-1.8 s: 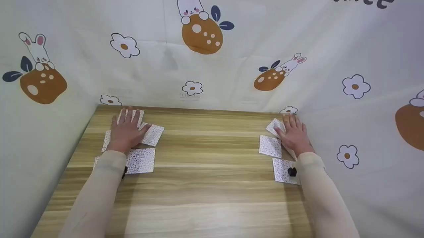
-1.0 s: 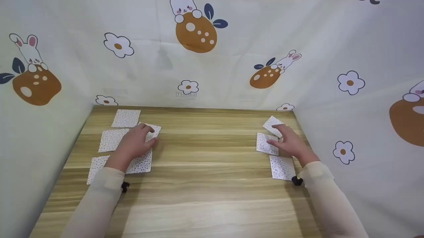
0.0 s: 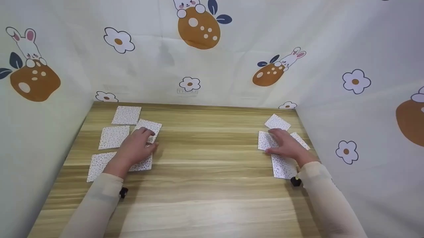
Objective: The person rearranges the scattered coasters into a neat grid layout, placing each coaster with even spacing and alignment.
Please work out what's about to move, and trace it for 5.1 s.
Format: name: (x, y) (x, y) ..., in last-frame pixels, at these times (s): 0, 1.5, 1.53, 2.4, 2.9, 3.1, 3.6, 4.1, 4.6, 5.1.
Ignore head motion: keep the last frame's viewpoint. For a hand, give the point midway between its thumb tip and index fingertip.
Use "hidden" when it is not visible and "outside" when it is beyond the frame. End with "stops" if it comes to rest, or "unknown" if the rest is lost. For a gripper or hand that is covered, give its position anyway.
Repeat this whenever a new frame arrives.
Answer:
white speckled square coaster: (269, 141) (262, 135) (260, 135) (237, 116) (233, 112) (231, 112) (230, 117) stops
right hand: (265, 143) (255, 139) (254, 138) (232, 119) (228, 116) (226, 116) (224, 120) stops

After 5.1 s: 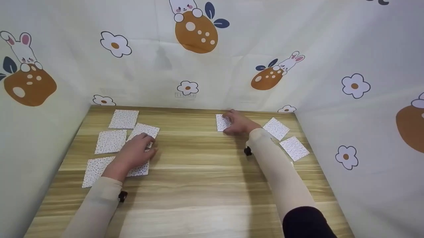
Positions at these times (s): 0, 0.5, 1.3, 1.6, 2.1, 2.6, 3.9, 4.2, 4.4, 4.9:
white speckled square coaster: (283, 172) (283, 172) (283, 172) (283, 172) (283, 172) (283, 172) (283, 170) (282, 169) (281, 168) (272, 159)
right hand: (221, 126) (224, 125) (256, 141) (263, 144) (272, 156) (279, 165) (276, 173) (276, 173) (275, 171) (266, 162)

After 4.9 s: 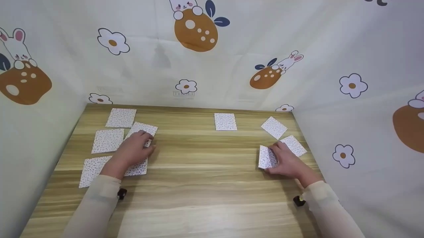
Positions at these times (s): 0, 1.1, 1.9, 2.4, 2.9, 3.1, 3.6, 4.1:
white speckled square coaster: (270, 158) (236, 136) (215, 123) (210, 118) (205, 117) (205, 116) (203, 119) (203, 120)
right hand: (264, 161) (232, 139) (211, 126) (205, 121) (201, 120) (200, 120) stops

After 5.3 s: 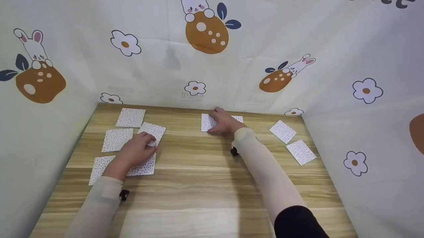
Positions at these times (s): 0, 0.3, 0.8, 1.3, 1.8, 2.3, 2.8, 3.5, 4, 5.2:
white speckled square coaster: (151, 134) (151, 134) (151, 134) (151, 134) (151, 134) (151, 134) (151, 134) (151, 134) (151, 134) (179, 124)
left hand: (154, 146) (154, 146) (156, 146) (157, 146) (156, 146) (156, 146) (154, 145) (150, 138) (150, 137) (174, 129)
right hand: (206, 125) (207, 124) (225, 129) (231, 136) (227, 138) stops

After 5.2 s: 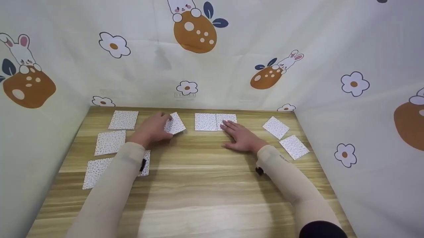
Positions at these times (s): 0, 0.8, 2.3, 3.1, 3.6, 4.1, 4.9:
white speckled square coaster: (172, 124) (182, 113) (184, 121) stops
left hand: (168, 130) (180, 119) (183, 125) (180, 125) (150, 125) (112, 134) (111, 151)

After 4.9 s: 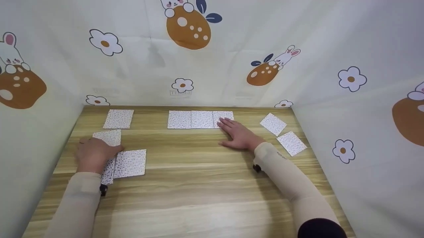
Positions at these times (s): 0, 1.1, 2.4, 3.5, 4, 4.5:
white speckled square coaster: (105, 142) (107, 140) (169, 139) (179, 139) stops
left hand: (106, 151) (109, 150) (162, 142) (173, 141) stops

